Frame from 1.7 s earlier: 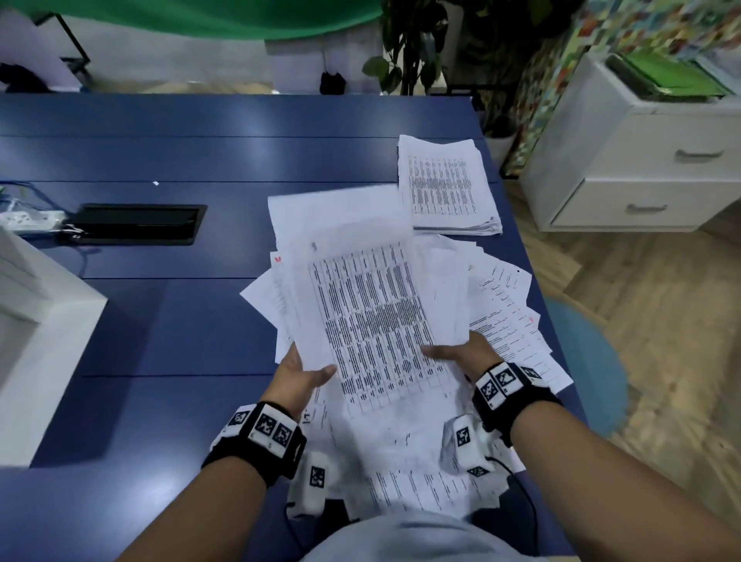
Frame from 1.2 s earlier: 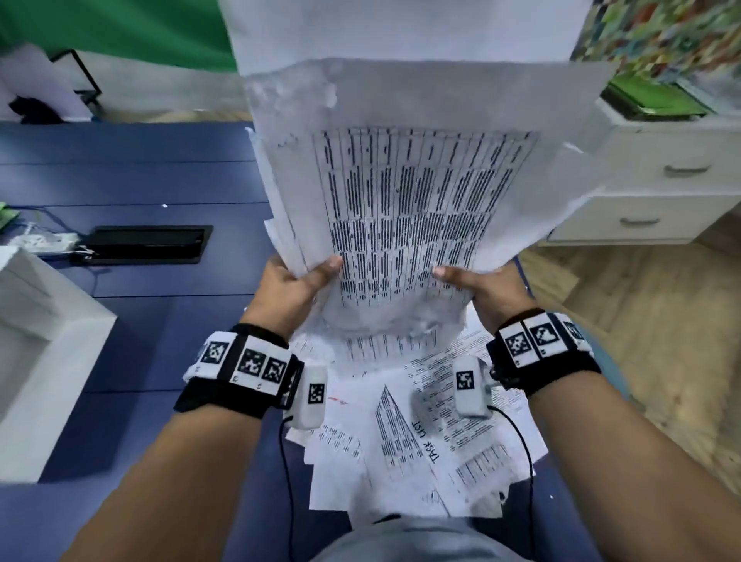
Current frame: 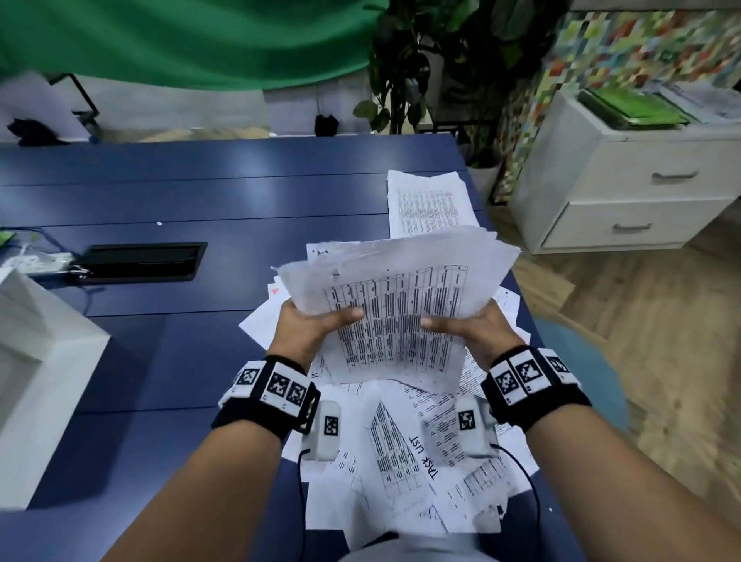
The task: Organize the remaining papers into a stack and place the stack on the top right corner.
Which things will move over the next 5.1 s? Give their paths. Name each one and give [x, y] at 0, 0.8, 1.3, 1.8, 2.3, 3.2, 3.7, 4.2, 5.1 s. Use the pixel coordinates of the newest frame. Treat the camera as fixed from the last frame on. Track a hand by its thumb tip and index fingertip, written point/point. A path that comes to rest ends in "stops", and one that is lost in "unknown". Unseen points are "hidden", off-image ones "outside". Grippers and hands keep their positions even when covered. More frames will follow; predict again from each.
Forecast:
sheaf of papers with printed table on top: [394, 311] [390, 301] [386, 304] [388, 306] [388, 311] [368, 266] [397, 228] [431, 203] [433, 213]
sheaf of papers with blank top sheet: [417, 446] [417, 446] [417, 446] [417, 446] [417, 446] [417, 446] [417, 446] [417, 446] [386, 368]
left hand: [363, 316]/[340, 293] [351, 290]/[331, 266] [359, 320]/[333, 299] [360, 310]/[341, 286] [363, 338]/[337, 326] [360, 307]/[338, 322] [363, 311]/[355, 304] [335, 347]/[335, 341] [335, 363]/[290, 327]
right hand: [417, 322]/[437, 280] [423, 290]/[435, 268] [424, 331]/[431, 308] [411, 309]/[431, 285] [407, 340]/[441, 316] [415, 315]/[421, 309] [450, 276]/[448, 274] [463, 227]/[471, 233] [459, 379]/[506, 365]

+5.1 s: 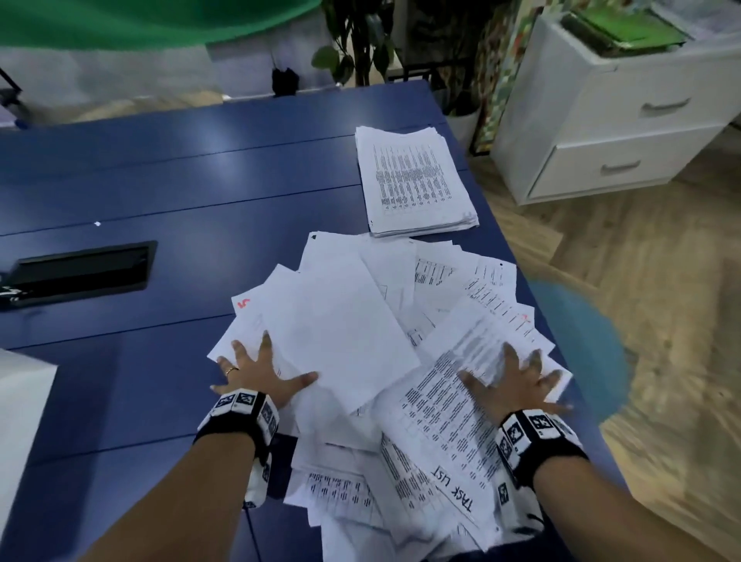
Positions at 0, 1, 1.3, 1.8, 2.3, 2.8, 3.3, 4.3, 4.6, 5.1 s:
sheaf of papers with blank top sheet: [376, 365] [380, 396] [368, 402] [346, 402] [336, 402] [376, 403] [385, 390] [379, 398] [360, 357] [329, 269]
left hand: [319, 370]/[264, 332] [312, 416]/[306, 397] [351, 416]/[326, 399] [322, 456]/[298, 427] [313, 449]/[300, 432] [362, 415]/[343, 426] [278, 405]/[259, 385] [338, 435]/[320, 426] [315, 426]/[294, 402] [274, 358]/[243, 321]
right hand: [458, 372]/[507, 348] [457, 374]/[457, 364] [430, 354]/[420, 364] [444, 361]/[460, 357] [478, 381]/[481, 387] [432, 403]/[444, 383] [455, 391]/[456, 375] [410, 420]/[419, 398] [410, 393]/[428, 370] [395, 344]/[420, 354]

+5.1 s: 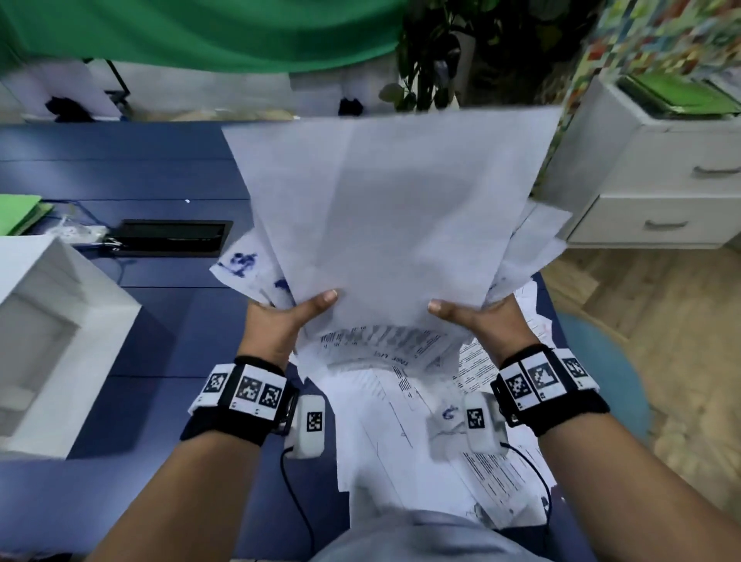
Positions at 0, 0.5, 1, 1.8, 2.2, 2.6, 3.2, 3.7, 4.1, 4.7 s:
sheaf of papers with blank top sheet: [391, 238] [391, 295] [392, 275] [398, 286] [397, 277] [396, 285] [394, 280] [380, 300] [375, 281] [378, 241]
left hand: [338, 298]/[318, 270] [349, 313]/[329, 276] [357, 277]/[348, 264] [357, 287]/[337, 265] [359, 270]/[339, 253] [370, 296]/[350, 277] [358, 286]/[341, 265] [347, 308]/[330, 281] [344, 300]/[332, 276] [374, 279]/[362, 272]
right hand: [431, 308]/[452, 314] [433, 310]/[441, 275] [424, 284]/[433, 268] [440, 299]/[446, 267] [439, 258]/[449, 241] [416, 299]/[432, 278] [432, 282]/[447, 261] [412, 304]/[422, 281] [398, 295]/[410, 270] [432, 294]/[435, 283]

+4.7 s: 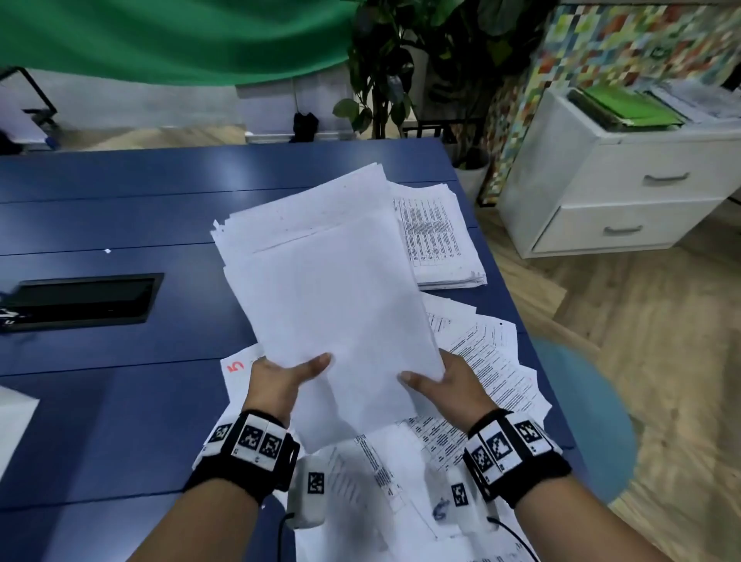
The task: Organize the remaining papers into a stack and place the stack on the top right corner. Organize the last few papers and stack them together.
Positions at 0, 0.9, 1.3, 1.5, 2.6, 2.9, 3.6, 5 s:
sheaf of papers with blank top sheet: [333, 307] [427, 223] [415, 237] stops
sheaf of printed papers marked 9: [423, 452] [423, 452] [423, 452] [406, 440] [392, 455] [381, 452] [377, 443] [350, 463]
left hand: [331, 358]/[316, 349] [334, 412]/[332, 409] [278, 411]/[255, 403] [286, 443]/[230, 425] [265, 443]/[227, 452] [269, 453]/[233, 456] [232, 476]/[238, 463] [274, 505]/[257, 472]
right hand: [403, 371]/[406, 356] [461, 252]/[469, 254] [454, 291]/[475, 276] [452, 354]/[474, 337] [449, 446]/[502, 436] [426, 445]/[467, 419] [428, 447]/[454, 429] [424, 441]/[428, 430]

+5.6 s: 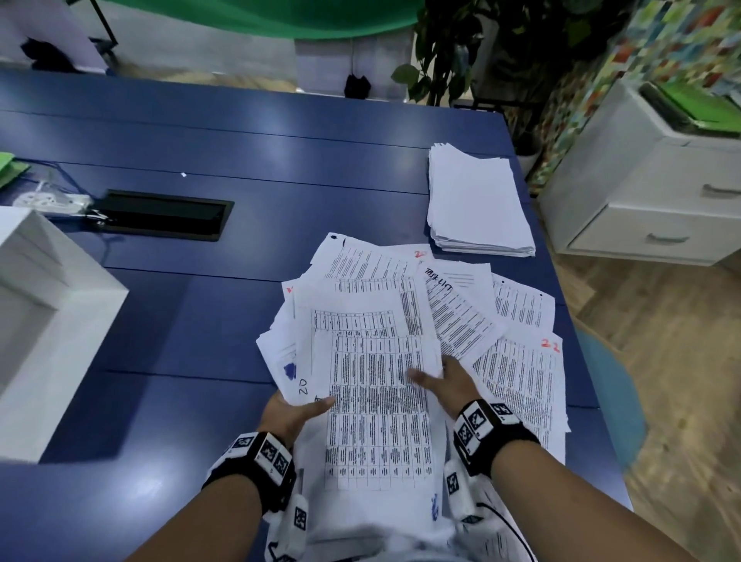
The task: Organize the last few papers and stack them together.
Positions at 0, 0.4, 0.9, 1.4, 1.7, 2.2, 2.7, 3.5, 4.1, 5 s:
sheaf of printed papers marked 9: [376, 400] [376, 385] [425, 325] [425, 279] [419, 288] [424, 314] [406, 281] [415, 323] [422, 310] [490, 172]
left hand: [335, 404]/[316, 386] [321, 373]/[314, 371] [386, 368]/[356, 342] [376, 316]/[356, 303] [384, 298]/[360, 272] [387, 287]/[374, 277] [338, 239]/[336, 225] [394, 313]/[377, 293] [391, 343]/[378, 334] [360, 332]/[361, 330]
right hand: [407, 367]/[429, 359] [410, 385]/[422, 373] [461, 335]/[501, 330] [464, 314]/[487, 319] [465, 288]/[476, 264] [458, 314]/[473, 303] [471, 309]/[472, 291] [446, 323]/[459, 304] [442, 352]/[456, 351] [517, 222]/[523, 221]

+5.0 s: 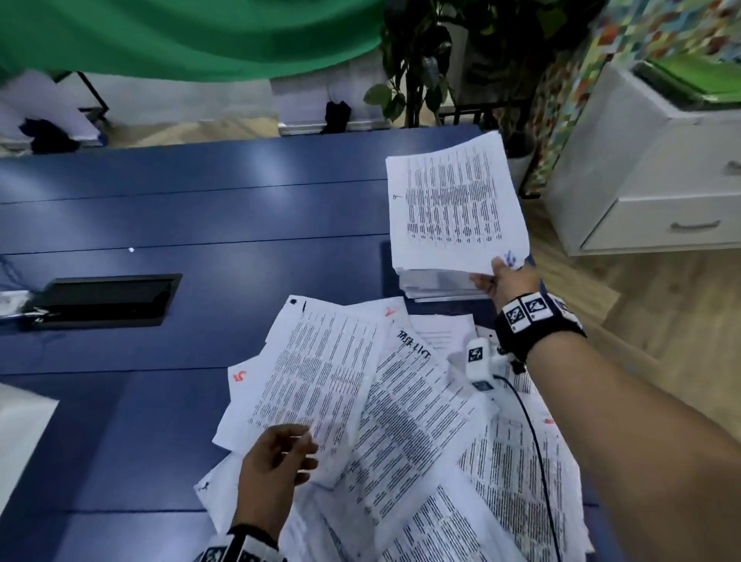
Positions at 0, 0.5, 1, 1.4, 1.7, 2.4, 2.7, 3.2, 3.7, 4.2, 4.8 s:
sheaf of printed papers marked 9: [454, 206] [452, 237] stops
bunch of printed papers with task list sheet: [370, 411] [370, 411] [361, 436] [344, 458] [352, 488] outside [399, 561] outside [442, 561] outside outside
printed sheet with red number 2: [382, 313] [382, 313] [382, 313] [382, 313] [382, 313] [382, 313] [382, 313] [348, 378] [271, 334] [391, 490] [415, 492]
left hand: [307, 437]/[307, 434] [277, 415]/[271, 408] [283, 443]/[237, 399] [274, 484]/[264, 467] [303, 536]/[284, 542] [268, 522]/[242, 503] [255, 503]/[244, 488] [305, 421]/[279, 415] [181, 369]/[183, 360] [316, 480]/[305, 469] [352, 507]/[320, 479]
right hand: [495, 263]/[502, 260] [486, 315]/[497, 309] [446, 437]/[492, 423] [409, 446]/[456, 435] [391, 467]/[431, 440] outside/[429, 482] [461, 536]/[465, 499] [455, 548]/[461, 538] [525, 520]/[531, 490] [465, 475]/[482, 480] [502, 509]/[568, 483]

